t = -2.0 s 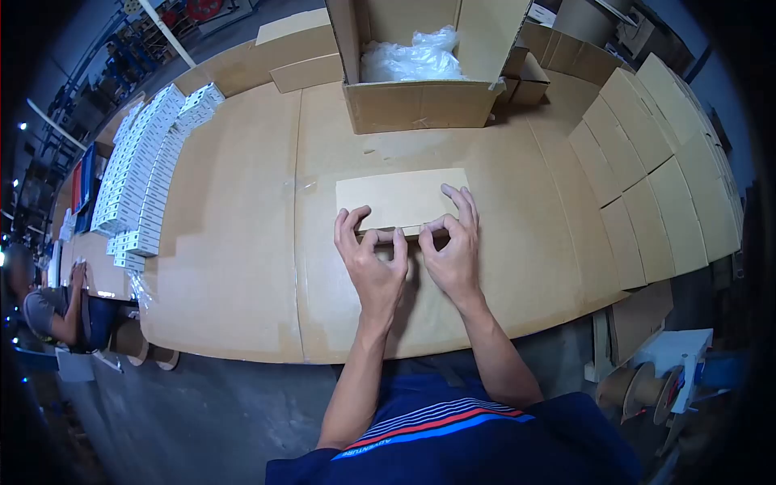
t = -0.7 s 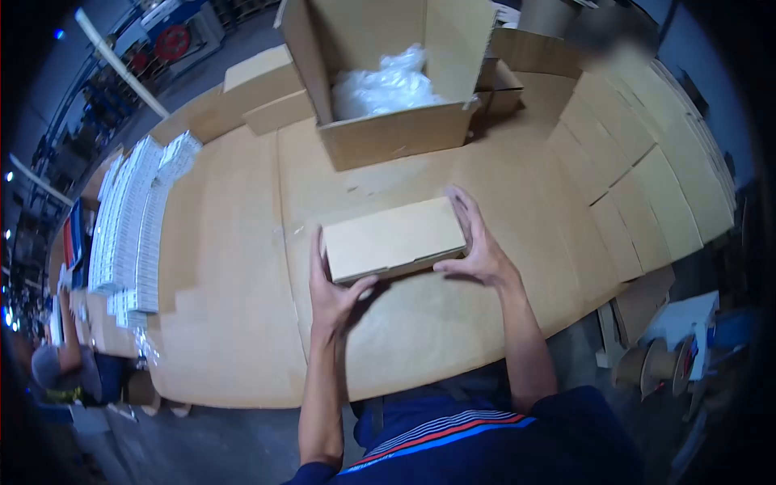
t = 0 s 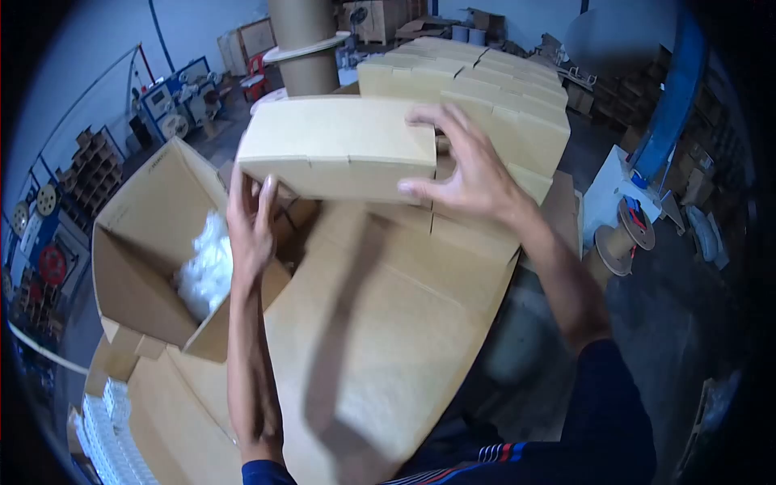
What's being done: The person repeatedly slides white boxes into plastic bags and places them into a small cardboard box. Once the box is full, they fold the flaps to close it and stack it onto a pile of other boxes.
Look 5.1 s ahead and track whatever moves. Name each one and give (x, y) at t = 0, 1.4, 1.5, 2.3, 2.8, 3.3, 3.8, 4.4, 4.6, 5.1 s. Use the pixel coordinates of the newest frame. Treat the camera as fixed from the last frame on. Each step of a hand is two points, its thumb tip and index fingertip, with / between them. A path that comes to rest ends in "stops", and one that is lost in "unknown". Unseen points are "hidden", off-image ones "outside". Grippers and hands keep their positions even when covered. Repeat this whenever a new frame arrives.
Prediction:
small brown cardboard box: (339, 145) (391, 101) stops
small brown cardboard box: hidden (250, 186) (250, 186) (248, 189) (289, 164) (323, 322) (302, 414) (301, 414) (310, 422) (312, 417)
left hand: (273, 178)/(254, 146) (381, 118)/(350, 110) (379, 122)/(350, 111) (270, 187)/(238, 189) (304, 185)/(281, 168) (266, 346)/(264, 328) (246, 420)/(247, 417) (312, 446)/(248, 416) (308, 449)/(249, 422) (317, 450)/(270, 425)
right hand: (406, 190)/(412, 120) (537, 145)/(556, 119) (535, 144)/(554, 119) (299, 155)/(279, 172) (320, 153)/(291, 164) (360, 253)/(330, 251) (359, 401)/(315, 339) (362, 398)/(315, 365) (338, 393)/(317, 357) (332, 365)/(331, 350)

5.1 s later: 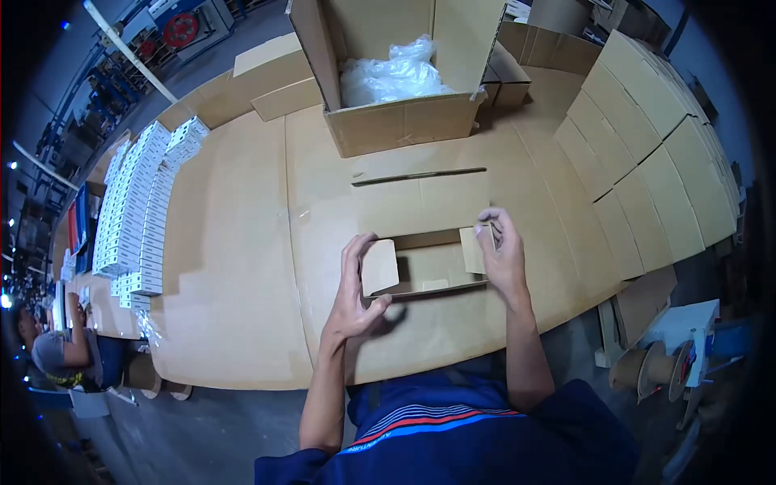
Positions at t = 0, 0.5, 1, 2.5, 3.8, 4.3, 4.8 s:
small brown cardboard box: (427, 257) (407, 165) (406, 161) (410, 150) stops
small white product box: hidden hidden hidden hidden (193, 155) (411, 45) (432, 30)
left hand: (394, 294)/(369, 237) (383, 184)/(344, 132) (344, 155)/(337, 150) (195, 174)/(187, 169) (198, 177)/(190, 168) (356, 79)/(351, 70) (377, 86)/(376, 84)
right hand: (473, 228)/(483, 215) (439, 173)/(456, 129) (452, 145)/(459, 129) (213, 162)/(199, 141) (196, 159)/(199, 142) (422, 56)/(398, 56) (426, 38)/(414, 33)

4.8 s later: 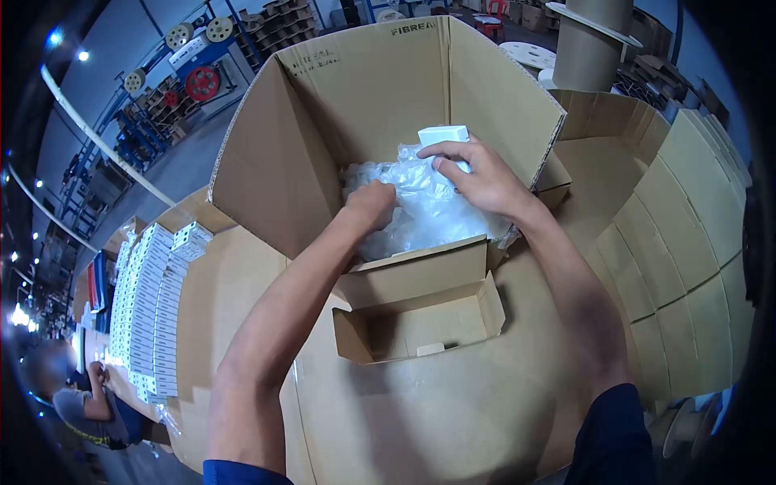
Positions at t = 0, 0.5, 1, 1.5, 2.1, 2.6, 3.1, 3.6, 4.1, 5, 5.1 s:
small white product box: (445, 147) (422, 135) (446, 140) (442, 115) (424, 410) (432, 445) (428, 442) (432, 448) (444, 425) (453, 430) (454, 432)
clear plastic bag: (400, 194) (393, 166) (398, 149) (402, 157) (397, 427) (391, 463) (391, 463) (390, 466) (387, 434) (390, 456) (390, 460)
left hand: (384, 208)/(383, 203) (378, 139)/(363, 142) (355, 116)/(340, 120) (388, 107)/(358, 95) (355, 439)/(326, 437) (379, 471)/(355, 452) (394, 470)/(383, 464) (357, 439)/(353, 441) (382, 445)/(370, 419) (402, 467)/(374, 444) (401, 471)/(371, 448)
right hand: (437, 164)/(421, 154) (401, 164)/(412, 147) (429, 136)/(432, 153) (425, 126)/(428, 138) (439, 410)/(415, 415) (417, 466)/(420, 451) (409, 466)/(419, 456) (426, 471)/(432, 464) (429, 447)/(435, 439) (451, 446)/(447, 438) (459, 447)/(470, 429)

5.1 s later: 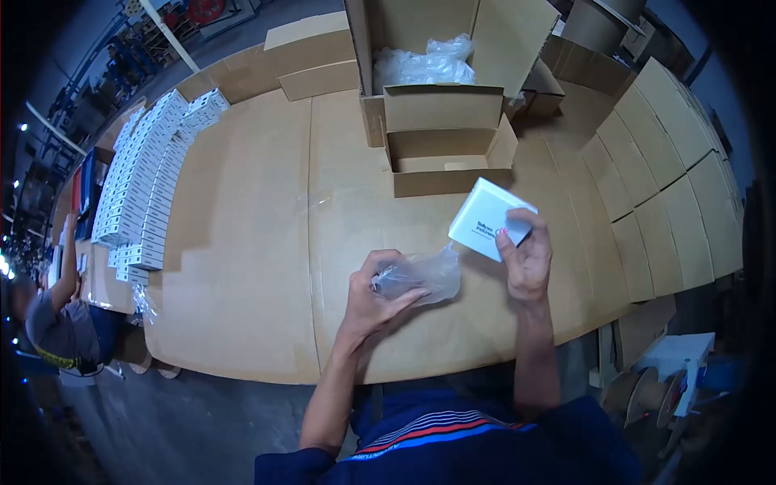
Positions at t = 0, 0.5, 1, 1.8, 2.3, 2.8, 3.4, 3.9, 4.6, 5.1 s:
small white product box: (490, 219) (463, 231) (418, 239) (400, 239) (410, 245) (407, 255) (410, 261) (412, 258) (421, 270) (458, 157)
clear plastic bag: (417, 276) (413, 278) (420, 284) (410, 276) (412, 264) (407, 255) (410, 264) (412, 255) (417, 272) (454, 154)
left hand: (426, 294)/(399, 260) (426, 291)/(400, 257) (432, 292)/(401, 246) (372, 248)/(387, 237) (372, 246)/(370, 218) (361, 249)/(371, 222) (391, 254)/(404, 251) (384, 247)/(398, 251) (412, 280)/(411, 260) (413, 230)/(398, 182)
right hand: (493, 242)/(506, 212) (470, 246)/(496, 182) (450, 252)/(429, 253) (435, 250)/(438, 231) (447, 237)/(446, 233) (435, 254)/(441, 224) (431, 263)/(426, 253) (434, 274)/(428, 258) (444, 274)/(442, 255) (489, 182)/(494, 162)

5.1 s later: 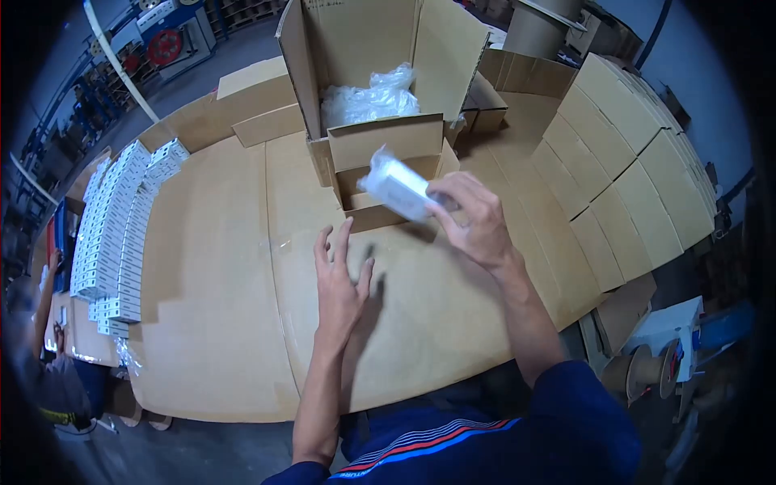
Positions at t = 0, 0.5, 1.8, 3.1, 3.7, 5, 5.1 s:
small white product box: (400, 189) (436, 163) (440, 172) stops
clear plastic bag: (396, 187) (433, 160) (440, 172) stops
small white product box: hidden hidden hidden (168, 175) (404, 71) (402, 205) (388, 245)
clear plastic bag: hidden hidden hidden hidden hidden (373, 256) (370, 290)
left hand: (368, 263)/(347, 220) (376, 246)/(358, 206) (185, 233)/(168, 214) (166, 196)/(161, 186) (353, 99)/(354, 90) (325, 232)/(292, 194) (352, 283)/(336, 237)
right hand: (431, 209)/(433, 190) (444, 175)/(445, 162) (216, 201)/(204, 178) (180, 168)/(183, 156) (408, 88)/(393, 88) (415, 212)/(407, 226) (402, 249)/(391, 261)

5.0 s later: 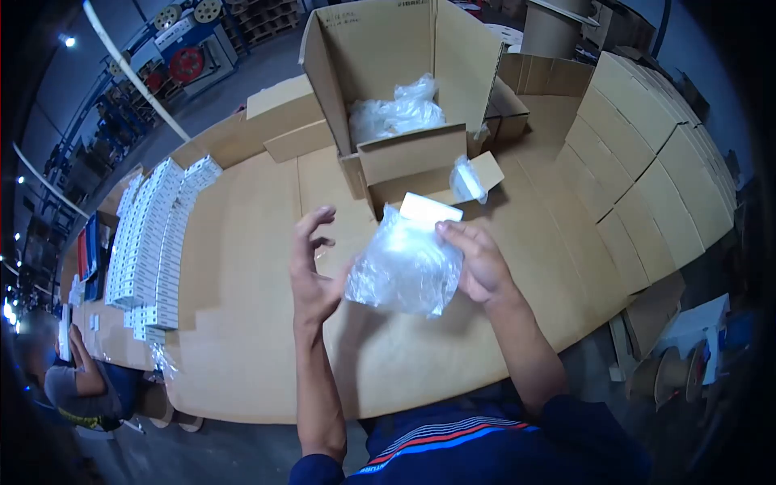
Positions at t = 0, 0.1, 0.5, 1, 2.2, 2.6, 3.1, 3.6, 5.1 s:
small white product box: (429, 218) (418, 256) (444, 285) (452, 270) (455, 269) (466, 269) (469, 263) (401, 259) (400, 297)
clear plastic bag: (404, 267) (402, 298) (398, 297) (413, 307) (429, 304) (421, 299) (413, 302) (412, 314) (401, 304)
left hand: (359, 246)/(327, 212) (385, 292)/(369, 251) (389, 300)/(389, 296) (383, 312)/(357, 310) (417, 281)/(410, 291) (346, 279)/(363, 266) (428, 318)/(405, 297) (425, 323)/(405, 305) (362, 293)/(372, 278)
right hand: (442, 224)/(435, 238) (431, 259)/(421, 271) (437, 314)/(429, 290) (441, 291)/(442, 296) (437, 304)/(447, 293) (449, 298)/(454, 296) (473, 282)/(466, 268) (418, 268)/(436, 238) (428, 281)/(425, 278)

